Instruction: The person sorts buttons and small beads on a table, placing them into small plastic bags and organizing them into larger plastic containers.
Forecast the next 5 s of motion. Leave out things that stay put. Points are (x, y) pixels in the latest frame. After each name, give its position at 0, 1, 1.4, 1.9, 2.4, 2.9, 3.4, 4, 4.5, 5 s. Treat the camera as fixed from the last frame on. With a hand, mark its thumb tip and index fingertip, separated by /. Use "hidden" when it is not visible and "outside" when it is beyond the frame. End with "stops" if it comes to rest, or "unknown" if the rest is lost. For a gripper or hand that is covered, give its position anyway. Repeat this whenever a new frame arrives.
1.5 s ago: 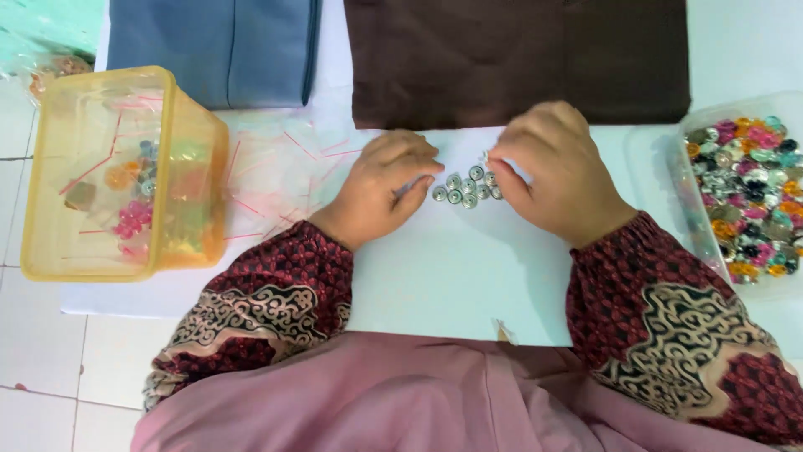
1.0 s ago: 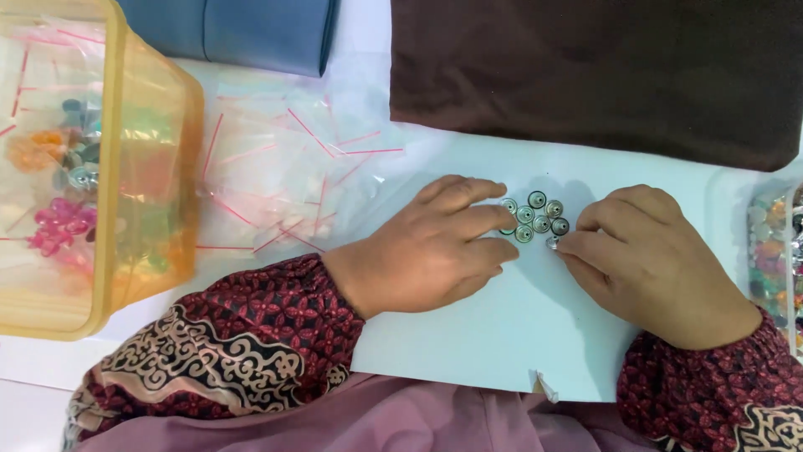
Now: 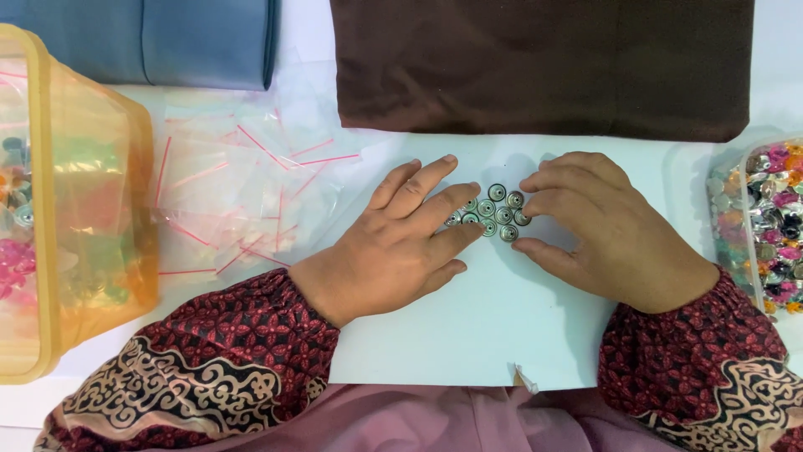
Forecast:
small clear zip bag with red seal: hidden hidden hidden hidden hidden hidden hidden hidden (246, 228) (207, 444)
silver button: (453, 218) (460, 219) (460, 220) (470, 234) stops
left hand: (462, 263)/(474, 230) (446, 224)/(458, 197) (450, 224)/(464, 210) (455, 229)/(473, 214) (466, 242)/(473, 210) (452, 393)/(456, 373) (415, 429)/(419, 391) (269, 372)/(229, 309) (277, 373)/(258, 307) (230, 405)/(126, 261)
right hand: (517, 249)/(529, 213) (540, 211)/(529, 196) (537, 213)/(513, 196) (536, 214)/(510, 198) (550, 194)/(523, 182) (479, 375)/(463, 354) (419, 432)/(415, 382) (217, 305)/(161, 273) (236, 233)/(215, 224) outside

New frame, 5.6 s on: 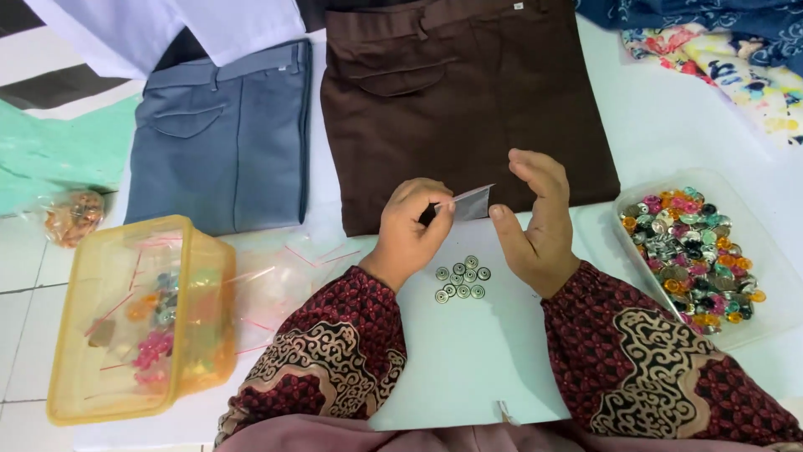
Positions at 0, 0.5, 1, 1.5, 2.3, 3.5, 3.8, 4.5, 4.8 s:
small clear zip bag with red seal: (468, 203) (462, 211) (447, 203) (437, 199) (448, 174) (445, 186) (453, 197) (466, 194) (460, 196)
left hand: (449, 199)/(453, 200) (446, 204)/(447, 206) (430, 195)/(423, 181) (455, 218)/(448, 207) (460, 211)/(460, 205) (457, 211)/(460, 215) (462, 220)/(462, 222) (431, 192)/(423, 164) (426, 184)/(428, 188)
right hand: (498, 201)/(512, 165) (482, 204)/(478, 208) (486, 199)/(481, 206) (475, 206)/(472, 212) (467, 212)/(464, 216) (471, 206)/(472, 209) (483, 198)/(483, 201) stops

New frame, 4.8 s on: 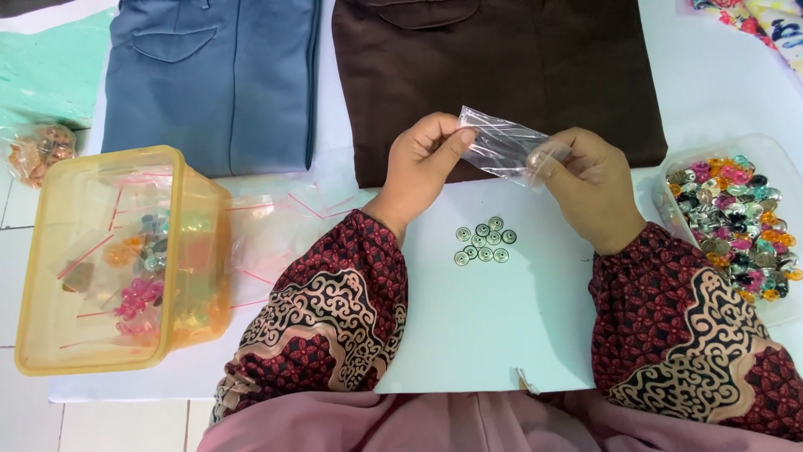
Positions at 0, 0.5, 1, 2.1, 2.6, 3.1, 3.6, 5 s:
small clear zip bag with red seal: (507, 148) (509, 159) (505, 168) (455, 188) (475, 215) (468, 196) (471, 215) (448, 177)
left hand: (470, 130)/(472, 135) (514, 210)/(529, 143) (534, 185)/(533, 156) (475, 209)/(453, 164) (500, 241)/(488, 188) (484, 223)/(471, 167) (501, 245)/(490, 189) (462, 203)/(448, 156)
right hand: (535, 158)/(535, 158) (521, 175)/(527, 182) (529, 183)/(527, 189) (514, 239)/(522, 246) (516, 210)/(518, 190) (502, 224)/(508, 231) (511, 216)/(515, 208) (511, 206)/(512, 194)

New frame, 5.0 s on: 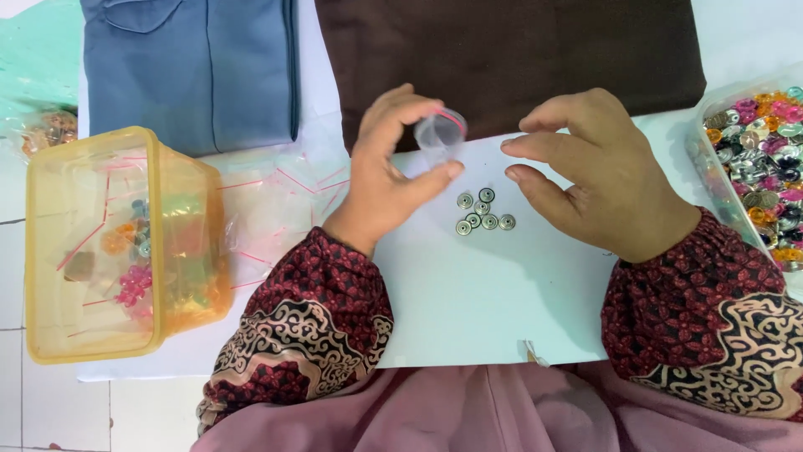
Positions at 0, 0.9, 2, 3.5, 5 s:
small clear zip bag with red seal: (439, 136) (454, 163) (439, 132) (464, 168) (446, 138)
silver button: (486, 195) (522, 157) hidden hidden hidden
silver button: (482, 207) (482, 207) (482, 207) (528, 167) hidden
left hand: (457, 164)/(438, 111) (480, 190)/(460, 129) (458, 160)/(437, 105) (492, 200)/(478, 135) (466, 170)/(444, 107)
right hand: (512, 165)/(512, 151) (533, 158)/(534, 156) (530, 209)/(543, 226) (541, 168)/(542, 162) (519, 167)/(518, 154)

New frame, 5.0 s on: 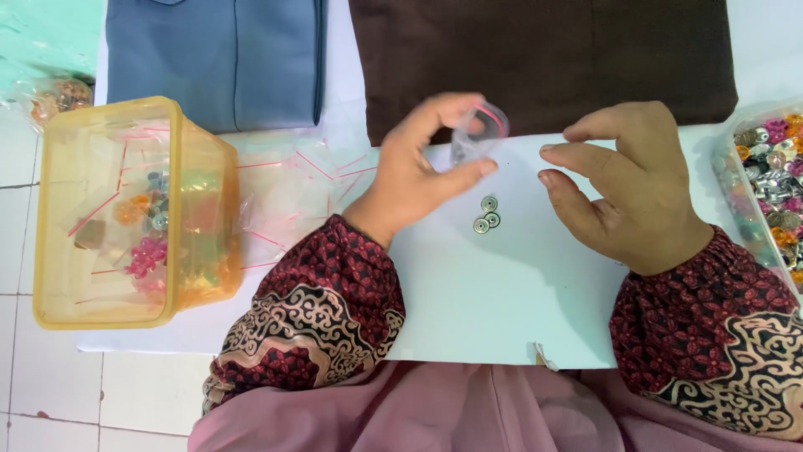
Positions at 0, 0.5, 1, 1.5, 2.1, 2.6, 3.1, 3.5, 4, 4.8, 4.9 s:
small clear zip bag with red seal: (477, 132) (465, 127) (500, 181) (477, 153) (476, 156) (454, 122) (461, 132) (502, 192) (501, 167) (529, 125) (523, 129)
silver button: (489, 203) (490, 209) (540, 174) hidden hidden hidden hidden hidden hidden hidden hidden
silver button: (492, 220) (492, 220) (492, 220) (492, 220) (548, 178) hidden hidden hidden hidden hidden hidden
silver button: (481, 226) (481, 226) (481, 226) (481, 226) (481, 226) (481, 226) (511, 204) (542, 180) hidden hidden hidden
left hand: (493, 166)/(478, 101) (486, 161)/(464, 95) (523, 217)/(522, 150) (497, 190)/(479, 116) (499, 187)/(488, 123) (473, 153)/(447, 89) (481, 162)/(464, 103) (527, 223)/(526, 162) (520, 191)/(490, 150) (511, 179)/(500, 152) (518, 190)/(511, 152)
right hand: (550, 166)/(551, 153) (501, 210)/(495, 209) (555, 171)/(556, 174) (504, 217)/(498, 200) (556, 174)/(557, 177) (496, 231)/(492, 217) (499, 229)/(493, 237) (554, 181)/(546, 189) (504, 198)/(513, 174) (516, 181)/(530, 134) (522, 182)/(528, 135)

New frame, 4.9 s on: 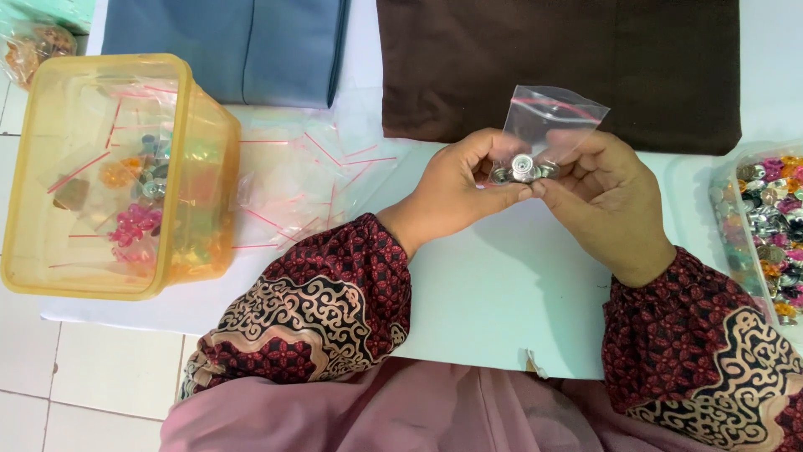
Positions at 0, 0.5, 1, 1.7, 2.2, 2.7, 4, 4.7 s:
small clear zip bag with red seal: (545, 134) (537, 131) (526, 129) (530, 138) (533, 142) (534, 151) (524, 180) (515, 189)
left hand: (532, 194)/(529, 156) (519, 173)/(520, 157) (522, 185)/(520, 159) (519, 185)/(522, 157) (528, 185)/(525, 164) (526, 178)/(531, 170) (512, 171)/(514, 163) (504, 175)/(510, 163)
right hand: (537, 186)/(549, 141) (548, 172)/(559, 137) (537, 179)/(554, 142) (528, 190)/(541, 145) (544, 180)/(547, 150) (544, 178)/(542, 170) stops

